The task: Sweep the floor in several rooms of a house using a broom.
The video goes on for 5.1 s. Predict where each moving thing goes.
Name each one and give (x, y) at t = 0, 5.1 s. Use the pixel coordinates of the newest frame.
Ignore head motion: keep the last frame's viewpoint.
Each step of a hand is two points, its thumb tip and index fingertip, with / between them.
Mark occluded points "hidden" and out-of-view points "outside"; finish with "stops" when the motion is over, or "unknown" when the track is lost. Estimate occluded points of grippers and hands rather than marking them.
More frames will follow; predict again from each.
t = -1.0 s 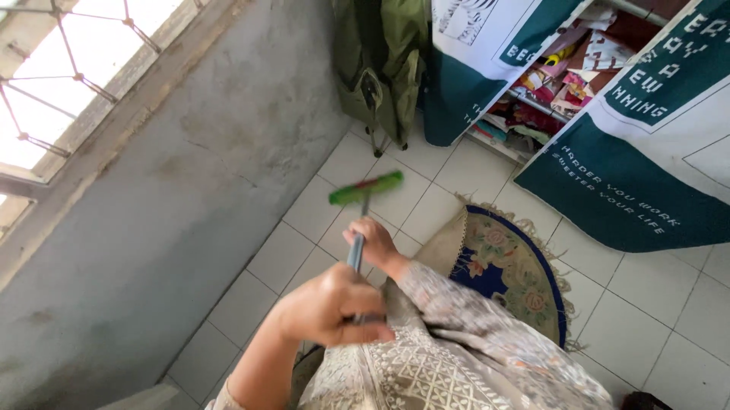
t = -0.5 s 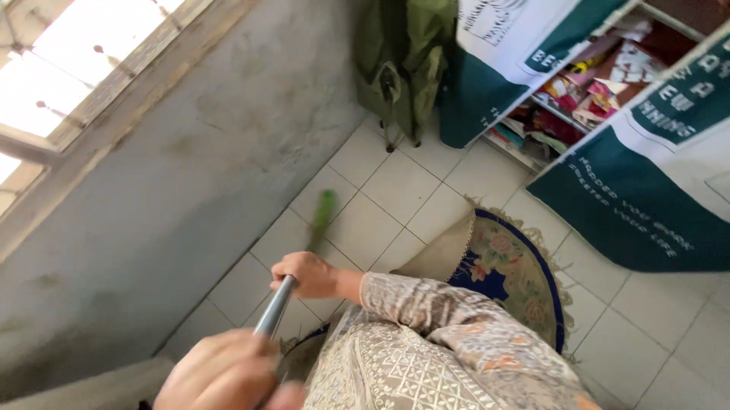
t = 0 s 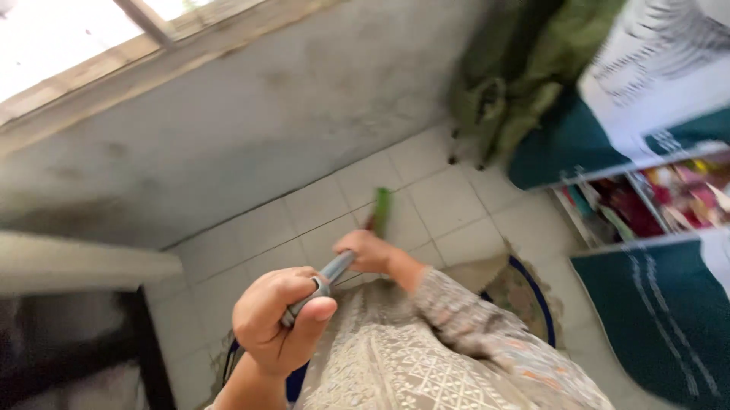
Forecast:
green broom with gray handle: (363, 237) (310, 327)
left hand: (336, 298)/(315, 292) (373, 324)/(377, 328)
right hand: (344, 263)/(345, 255) (332, 351)/(334, 335)

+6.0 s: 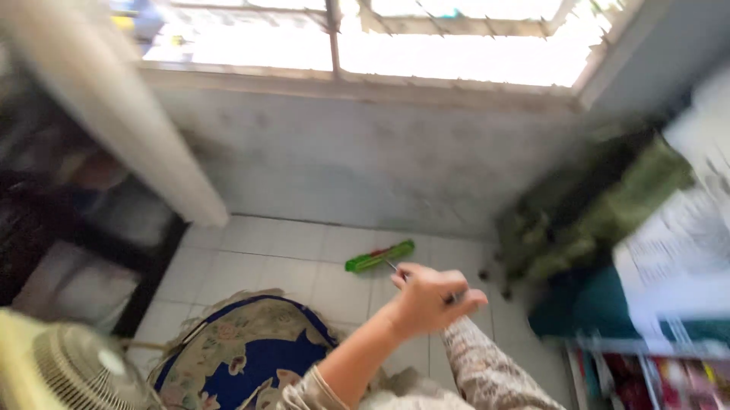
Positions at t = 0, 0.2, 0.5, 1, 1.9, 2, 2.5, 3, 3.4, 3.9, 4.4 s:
green broom with gray handle: (394, 269) (445, 282) (469, 284) (506, 313) outside outside (548, 358) (573, 402) outside (560, 405) (532, 377)
left hand: (483, 302)/(457, 300) (497, 282)/(476, 281) (516, 275)/(494, 281) (527, 302)/(504, 294) outside outside outside outside outside (552, 296)/(553, 312) (585, 360)/(565, 356)
right hand: (392, 280)/(399, 274) (431, 272)/(419, 266) (445, 279)/(430, 271) (453, 306)/(457, 303) outside outside (468, 343)/(476, 352) (539, 368)/(537, 368) outside (507, 350)/(504, 356) (489, 349)/(492, 353)

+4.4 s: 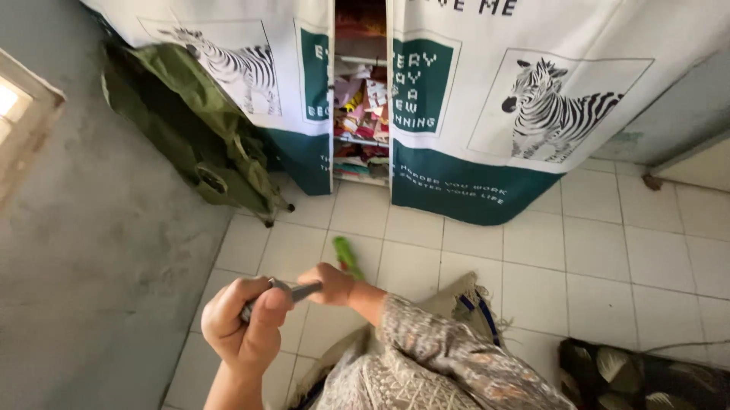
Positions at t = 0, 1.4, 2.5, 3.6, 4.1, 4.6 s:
green broom with gray handle: (317, 286) (366, 251) (372, 282) (356, 260) (348, 262) (282, 306)
left hand: (273, 289)/(274, 298) (349, 258)/(338, 259) unknown
right hand: (303, 294)/(308, 290) (346, 259)/(351, 258) (334, 357)/(333, 351) (353, 297)/(350, 287) (340, 314)/(329, 308) (252, 379)/(248, 369)

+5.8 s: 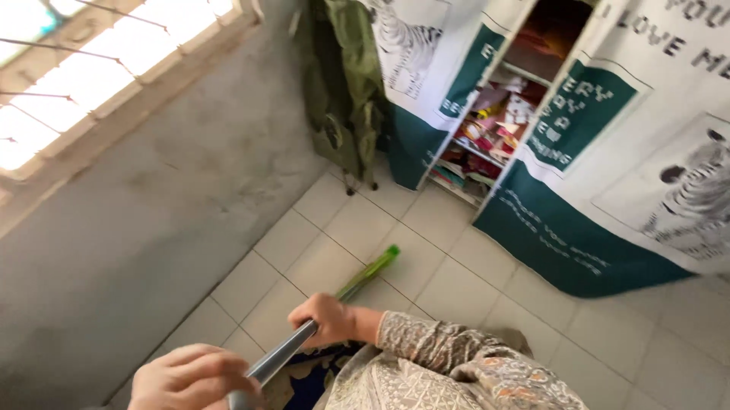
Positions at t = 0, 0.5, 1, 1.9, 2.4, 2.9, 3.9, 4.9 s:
green broom with gray handle: (336, 302) (260, 312) (336, 299) (396, 259) (455, 263) (542, 292) (540, 267) (519, 253)
left hand: (263, 373)/(247, 381) (297, 336)/(286, 334) (299, 319)/(280, 316) (371, 234)/(355, 234) (447, 226)/(436, 224) (558, 274)/(551, 267) (551, 206)/(532, 212) (529, 221)/(520, 220)
right hand: (299, 343)/(307, 331) (275, 339)/(261, 323) (329, 312)/(340, 302) (371, 261)/(378, 264) (424, 265)/(432, 267) (504, 288)/(512, 290) (486, 256)/(494, 262) (479, 254)/(486, 259)

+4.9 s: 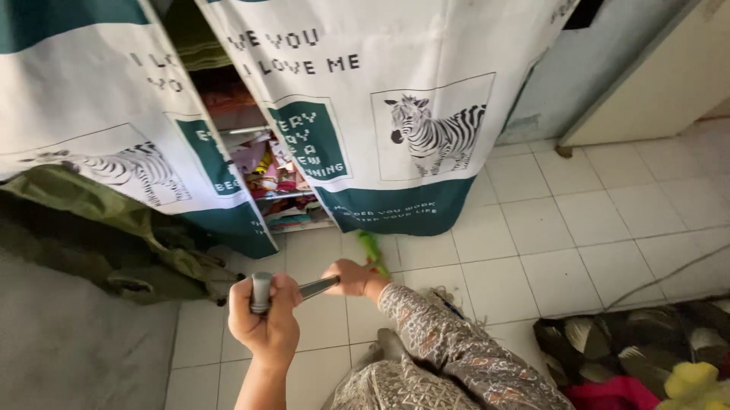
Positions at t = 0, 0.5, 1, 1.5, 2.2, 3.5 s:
green broom with gray handle: (333, 281) (423, 255) (475, 221) (524, 204) (533, 224) (519, 215)
left hand: (287, 280)/(274, 289) (380, 251)/(374, 254) (467, 206)/(459, 206) (511, 200)/(513, 193) (538, 223)/(546, 209) (533, 223)/(527, 219)
right hand: (324, 292)/(335, 289) (411, 264)/(418, 265) (464, 231)/(465, 229) (491, 211)/(498, 214) (487, 238)/(494, 239) (478, 228)/(491, 231)

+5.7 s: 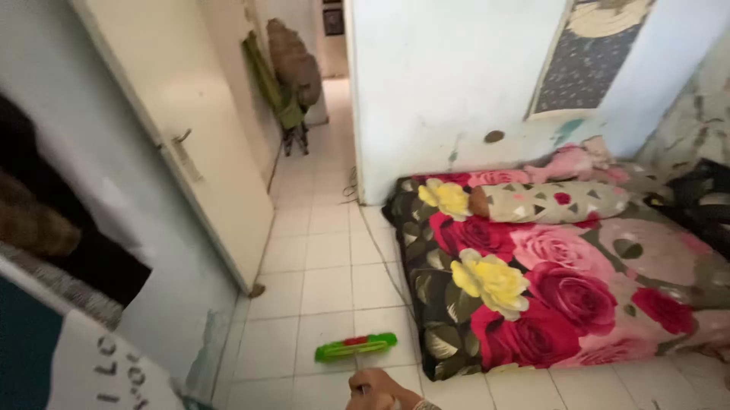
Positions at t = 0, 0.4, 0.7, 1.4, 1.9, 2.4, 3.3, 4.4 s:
green broom with gray handle: hidden (374, 343) (401, 383) (447, 389) (437, 392) (413, 358) (408, 350) outside

